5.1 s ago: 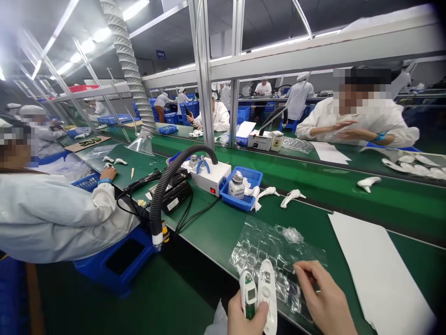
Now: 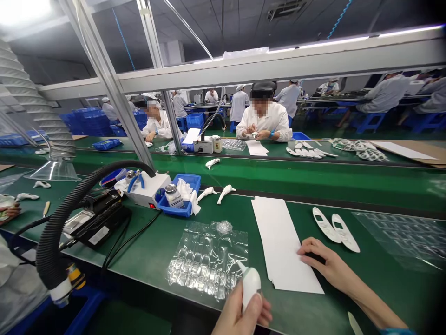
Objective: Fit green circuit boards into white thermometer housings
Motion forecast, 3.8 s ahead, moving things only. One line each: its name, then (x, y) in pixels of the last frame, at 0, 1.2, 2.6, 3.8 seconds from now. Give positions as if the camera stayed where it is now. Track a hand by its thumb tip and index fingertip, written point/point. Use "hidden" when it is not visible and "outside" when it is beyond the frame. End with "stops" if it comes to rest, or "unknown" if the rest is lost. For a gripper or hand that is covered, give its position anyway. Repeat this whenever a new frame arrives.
white thermometer body with green circuit board: hidden (250, 292) (252, 303) (270, 173)
white thermometer front cover: hidden (253, 293) (254, 304) (270, 172)
white thermometer body with green circuit board: (226, 192) (226, 192) (226, 192) (240, 206)
right hand: (301, 255)/(300, 257) (259, 264)/(260, 277) (253, 286)/(243, 283) (242, 202)/(244, 200)

